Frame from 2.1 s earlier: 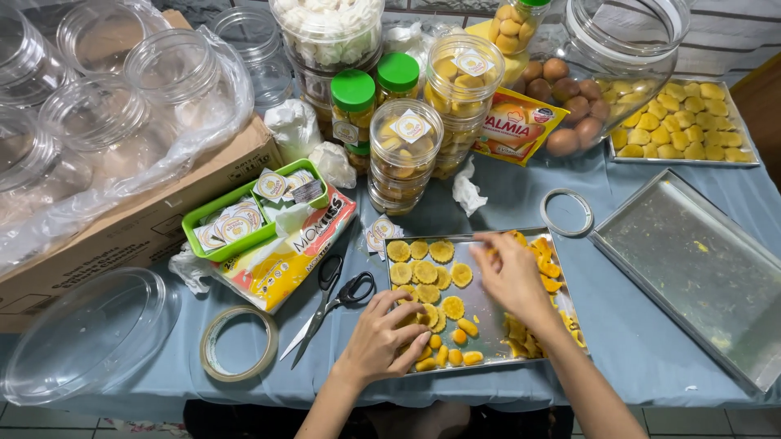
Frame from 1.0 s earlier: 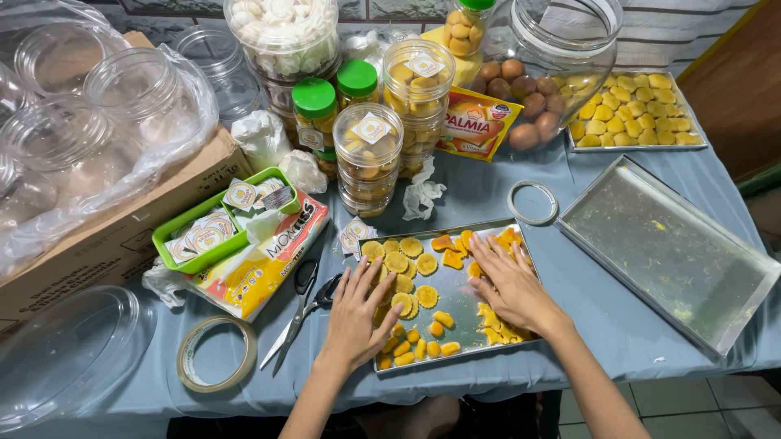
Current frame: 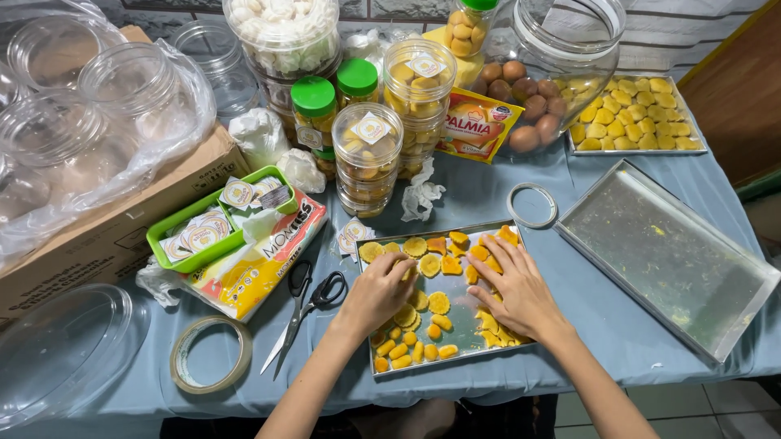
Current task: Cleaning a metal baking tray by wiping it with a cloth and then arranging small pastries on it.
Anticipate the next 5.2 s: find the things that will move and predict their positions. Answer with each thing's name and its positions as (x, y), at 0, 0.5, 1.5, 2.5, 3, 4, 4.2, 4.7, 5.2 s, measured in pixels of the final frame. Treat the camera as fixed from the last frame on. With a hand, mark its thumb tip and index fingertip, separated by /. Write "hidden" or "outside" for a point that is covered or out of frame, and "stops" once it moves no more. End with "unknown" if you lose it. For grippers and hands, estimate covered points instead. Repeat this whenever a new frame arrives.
left hand: (413, 278)/(417, 265) (427, 293)/(436, 286) (426, 369)/(424, 340) (486, 373)/(474, 303) (456, 336)/(441, 287) (387, 296)/(370, 265) (383, 294)/(367, 264) (359, 295)/(360, 272) (350, 315)/(351, 294)
right hand: (470, 289)/(468, 261) (450, 312)/(440, 284) (507, 333)/(523, 300) (481, 358)/(493, 297) (456, 301)/(464, 255) (602, 271)/(604, 258) (608, 263)/(612, 254) (574, 157)/(571, 152) (585, 144)/(596, 148)

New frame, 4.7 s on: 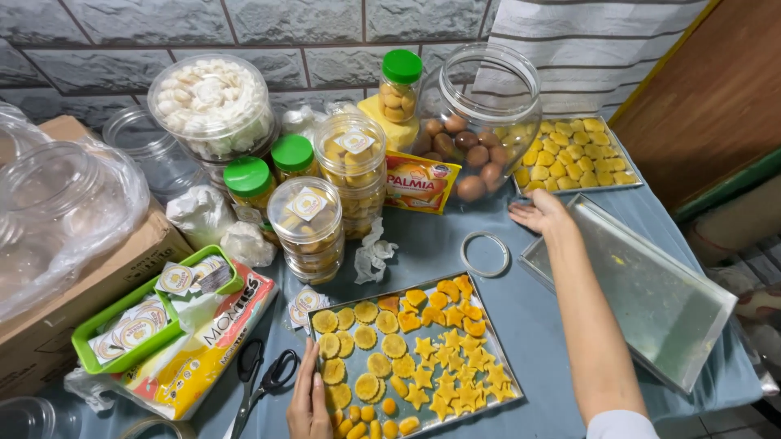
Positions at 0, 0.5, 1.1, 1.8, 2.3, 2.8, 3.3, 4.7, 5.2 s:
metal tray of plump yellow pastries: (570, 155) (577, 155) (594, 152) (674, 204) (477, 386) (414, 375) (405, 366) stops
empty metal baking tray: (627, 289) (627, 289) (627, 289) (627, 289) (627, 289) (627, 289) (625, 286) (613, 191) (613, 191)
left hand: (316, 372)/(318, 343) (320, 381)/(320, 357) (315, 377)/(320, 358) (316, 375)/(318, 354) (384, 367)/(387, 328) (325, 409)/(309, 371) (327, 399)/(307, 370) unknown
right hand: (526, 199)/(523, 194) (536, 185)/(547, 187) (558, 180)/(571, 176) (680, 294)/(694, 255) outside/(552, 429) (505, 431)/(502, 410) (606, 325)/(600, 321) (611, 319)/(630, 304) (496, 349)/(495, 330)

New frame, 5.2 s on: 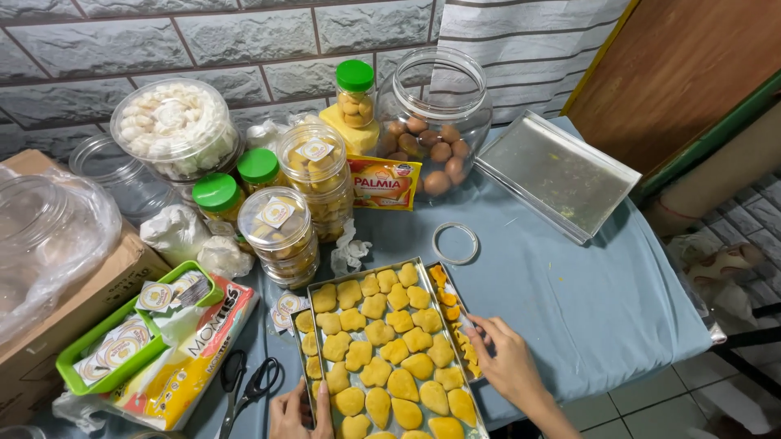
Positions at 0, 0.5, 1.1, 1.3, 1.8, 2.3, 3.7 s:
metal tray of round and star-shaped cookies: (393, 346) (432, 343) (534, 319) (545, 315) (552, 310) stops
metal tray of plump yellow pastries: (390, 357) (390, 357) (546, 332) (555, 326) (566, 319) (568, 319) (538, 190)
thin small tape roll: (455, 243) (455, 243) (455, 243) (455, 243) (455, 243) (455, 243) (437, 249)
left hand: (324, 383)/(304, 379) (372, 382)/(352, 379) (495, 353)/(466, 341) (502, 345)/(471, 332) (506, 333)/(491, 337) (441, 266)/(455, 249) (440, 247)/(426, 264)
right hand: (472, 329)/(471, 313) (511, 329)/(509, 323) (619, 299)/(618, 299) (656, 294)/(686, 293) (687, 284)/(698, 282) (610, 302)/(606, 301) (596, 203)/(595, 216)

